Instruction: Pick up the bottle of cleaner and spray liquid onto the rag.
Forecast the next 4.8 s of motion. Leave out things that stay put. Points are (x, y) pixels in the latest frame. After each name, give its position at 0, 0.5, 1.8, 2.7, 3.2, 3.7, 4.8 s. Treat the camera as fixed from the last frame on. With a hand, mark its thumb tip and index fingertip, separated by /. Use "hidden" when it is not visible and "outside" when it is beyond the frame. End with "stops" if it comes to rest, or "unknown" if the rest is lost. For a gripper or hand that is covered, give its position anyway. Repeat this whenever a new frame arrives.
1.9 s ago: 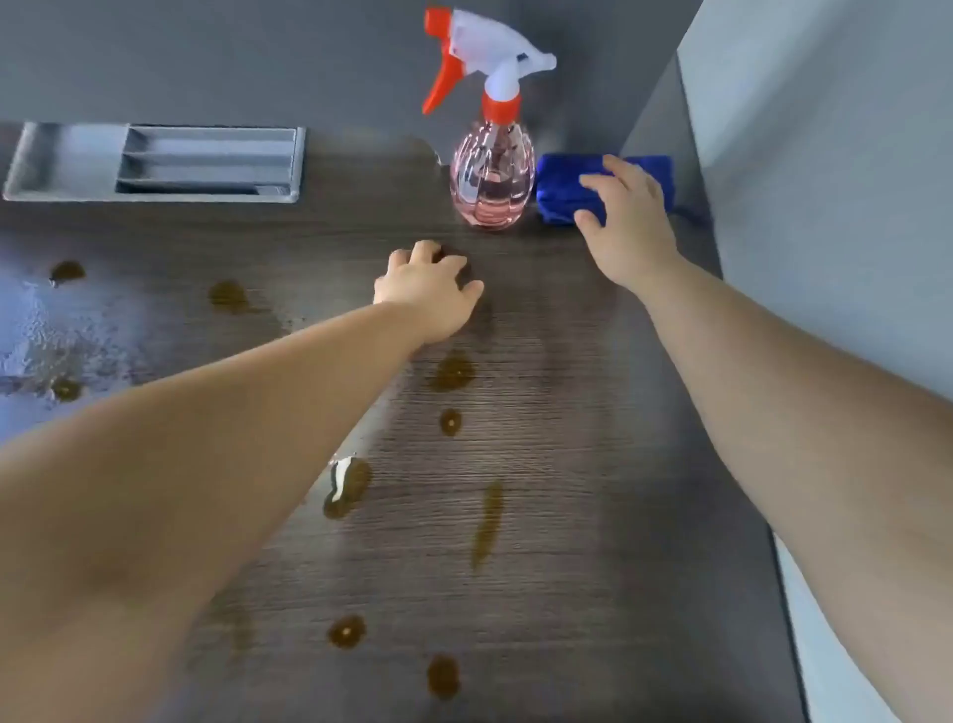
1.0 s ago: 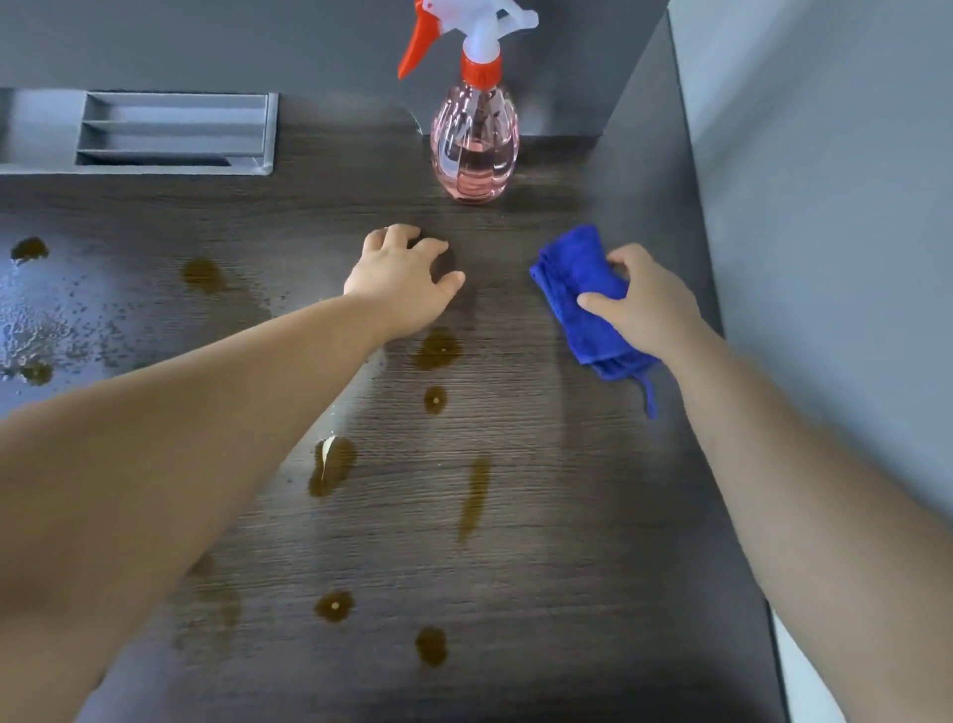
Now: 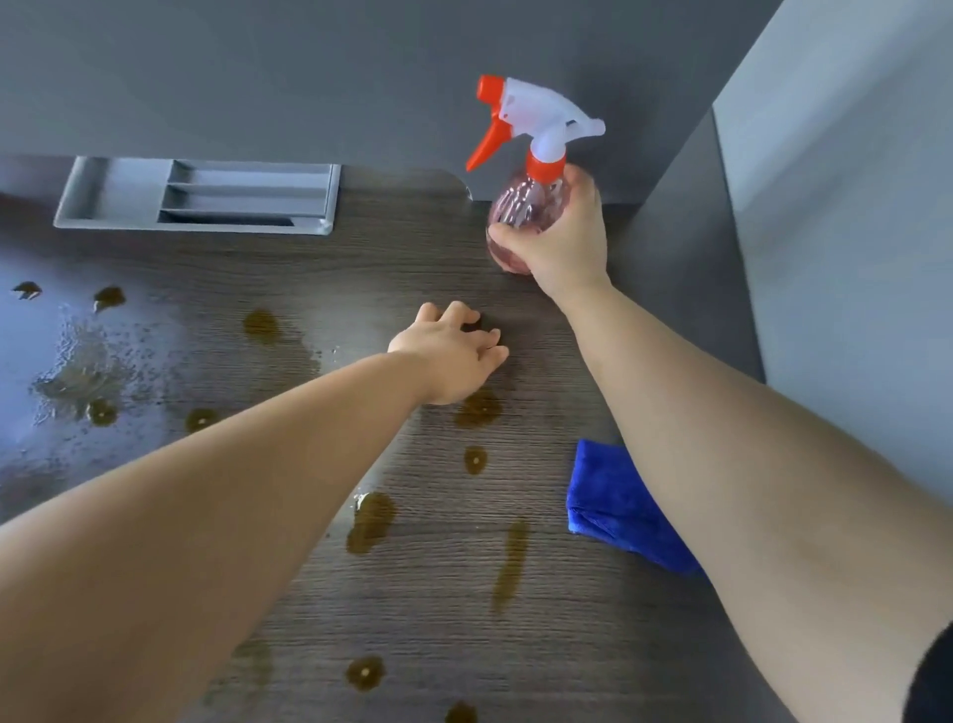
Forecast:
pink spray bottle with orange trigger: (536, 198) (679, 356) outside outside outside outside outside
left hand: (504, 337)/(499, 325) (630, 502)/(598, 347) (630, 561)/(640, 506) (581, 599)/(593, 522) (579, 603)/(596, 522) (556, 598)/(576, 534) (559, 596)/(568, 532)
right hand: (491, 227)/(548, 173) (599, 378)/(673, 313) (769, 633)/(747, 562) (650, 616)/(642, 565) (697, 600)/(689, 530) (631, 622)/(621, 555) (708, 599)/(699, 530)

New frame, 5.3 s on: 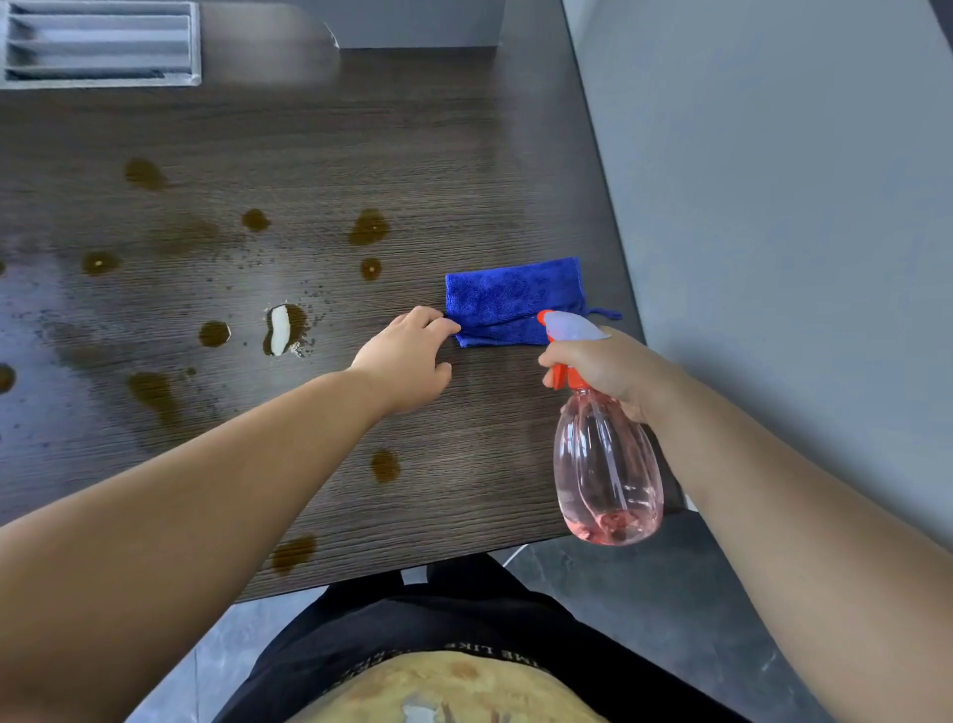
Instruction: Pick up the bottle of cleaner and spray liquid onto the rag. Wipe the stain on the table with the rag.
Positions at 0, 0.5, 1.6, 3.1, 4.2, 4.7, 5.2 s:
pink spray bottle with orange trigger: (602, 435) (601, 419) (544, 198) (545, 180) stops
blue folded rag: (514, 301) (514, 301) (514, 301) (534, 313) (464, 370) (500, 370) (459, 417)
left hand: (449, 357)/(457, 316) (450, 355)/(455, 314) (556, 285)/(506, 177) (428, 360)/(420, 318) (333, 434)/(328, 386) (320, 434)/(327, 388) (265, 453)/(282, 406)
right hand: (541, 353)/(533, 327) (549, 341)/(548, 290) (494, 261)/(520, 195) (572, 355)/(566, 343) (424, 399)/(413, 362) (455, 380)/(459, 337) (403, 426)/(420, 379)

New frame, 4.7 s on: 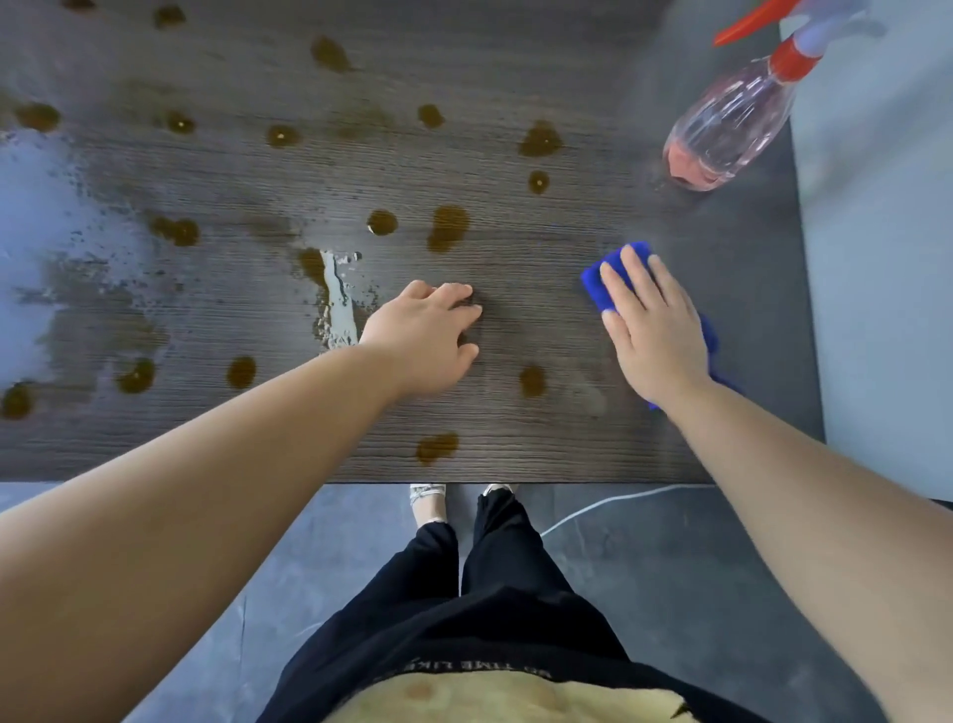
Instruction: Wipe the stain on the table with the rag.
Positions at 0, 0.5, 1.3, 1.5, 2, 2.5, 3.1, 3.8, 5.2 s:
blue folded rag: (645, 310) (598, 352) (597, 348) (525, 389) (490, 376) (537, 392) (502, 384) (542, 295) (580, 218)
left hand: (480, 334)/(483, 294) (432, 341)/(446, 301) (373, 437)/(361, 377) (355, 435)/(355, 379) (349, 457)/(353, 388) (339, 461)/(337, 393) (329, 457)/(333, 395) (360, 350)/(365, 299) (466, 293)/(471, 242)
right hand: (612, 307)/(613, 268) (558, 343)/(573, 302) (558, 345)/(562, 302) (490, 416)/(477, 370) (464, 411)/(439, 376) (500, 411)/(485, 367) (451, 379)/(469, 331) (503, 301)/(499, 260) (537, 213)/(548, 174)

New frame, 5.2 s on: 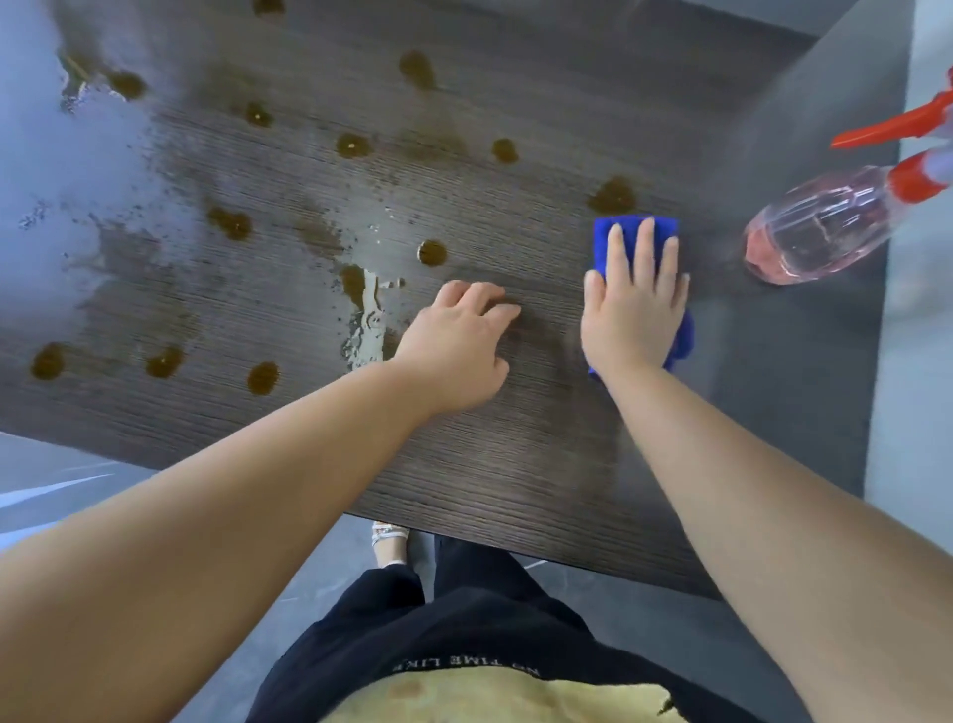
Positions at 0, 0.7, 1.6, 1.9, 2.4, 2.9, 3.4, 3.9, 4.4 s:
blue folded rag: (639, 286) (652, 257) (630, 219) (575, 226) (566, 199) (563, 188) (502, 231) (442, 307) (399, 337)
left hand: (503, 347)/(519, 292) (516, 351)/(542, 309) (385, 244)/(385, 189) (383, 254)/(381, 197) (392, 262)/(383, 197) (393, 262)/(379, 193) (334, 242)/(354, 200) (314, 288)/(320, 238) (275, 305)/(291, 270)
right hand: (595, 273)/(616, 234) (617, 259)/(609, 223) (599, 202)/(607, 166) (550, 223)/(533, 193) (541, 198)/(521, 169) (532, 174)/(528, 139) (469, 217)/(461, 190) (407, 320)/(392, 278) (369, 360)/(348, 333)

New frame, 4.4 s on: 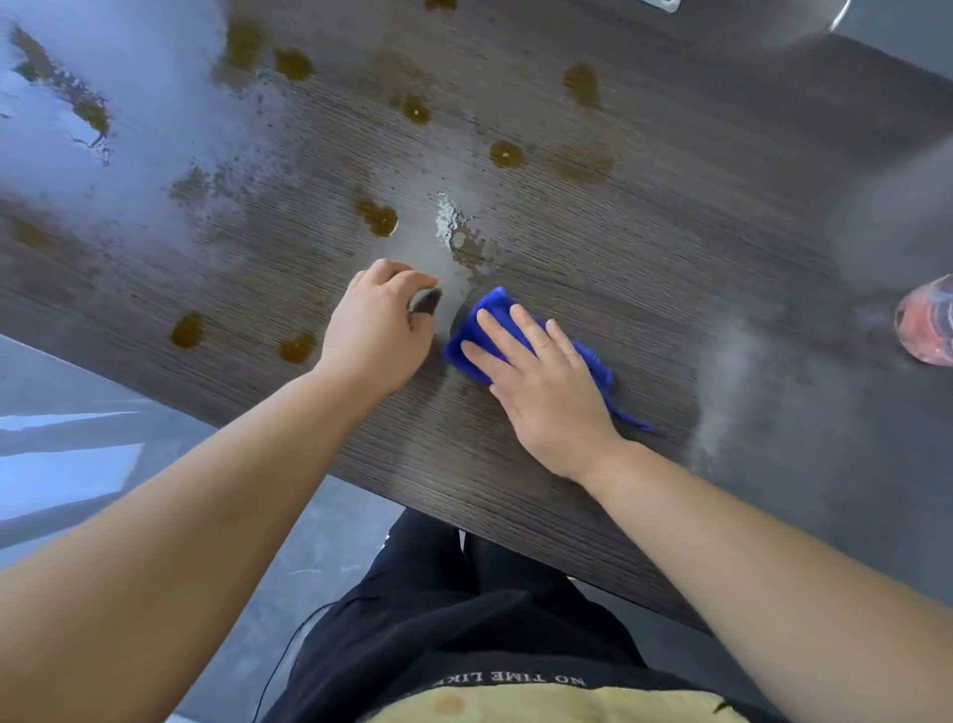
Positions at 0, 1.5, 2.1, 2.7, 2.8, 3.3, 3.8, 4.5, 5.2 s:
blue folded rag: (524, 358) (596, 422) (454, 447) (452, 426) (492, 397) (525, 384) (521, 351) (512, 299) (468, 271)
left hand: (413, 310)/(428, 275) (350, 472)/(365, 451) (310, 474)/(333, 435) (294, 470)/(322, 420) (293, 468)/(325, 418) (294, 475)/(332, 441) (333, 444)/(363, 399) (367, 383)/(395, 362) (383, 343)/(412, 332)
right hand: (494, 378)/(471, 344) (565, 424)/(557, 376) (407, 455)/(411, 404) (425, 460)/(401, 416) (454, 405)/(448, 354) (485, 379)/(495, 326) (482, 332)/(499, 284) (483, 321)/(461, 283) (433, 293)/(417, 254)

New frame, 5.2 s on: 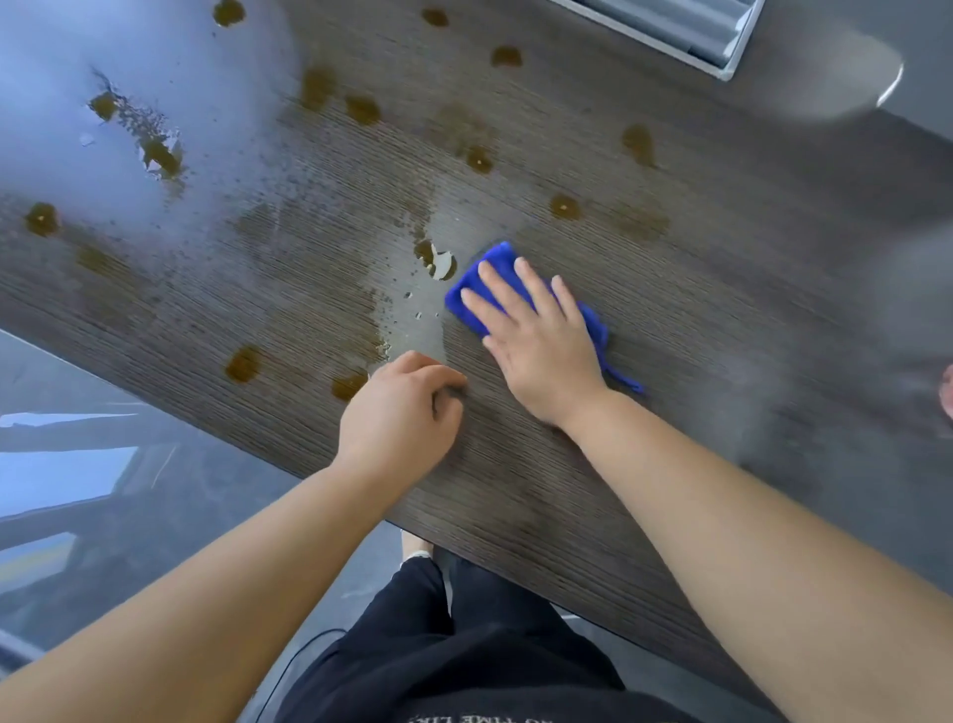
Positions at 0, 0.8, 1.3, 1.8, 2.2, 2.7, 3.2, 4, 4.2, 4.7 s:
blue folded rag: (523, 316) (621, 281) (601, 276) (595, 278) (614, 278) (645, 227) (624, 224) (558, 218) (606, 200) (554, 173)
left hand: (443, 387)/(468, 375) (522, 356)/(530, 294) (519, 368)/(532, 292) (517, 331)/(536, 295) (531, 292)/(546, 242) (536, 283)/(558, 240) (532, 295)/(557, 240) (457, 298)/(394, 188) (448, 324)/(389, 199) (448, 324)/(387, 195)
right hand: (488, 337)/(472, 296) (581, 279)/(586, 237) (566, 289)/(553, 252) (567, 290)/(545, 259) (579, 281)/(571, 244) (614, 228)/(603, 195) (592, 232)/(575, 201) (518, 230)/(515, 194) (570, 201)/(562, 168) (520, 172)/(510, 138)

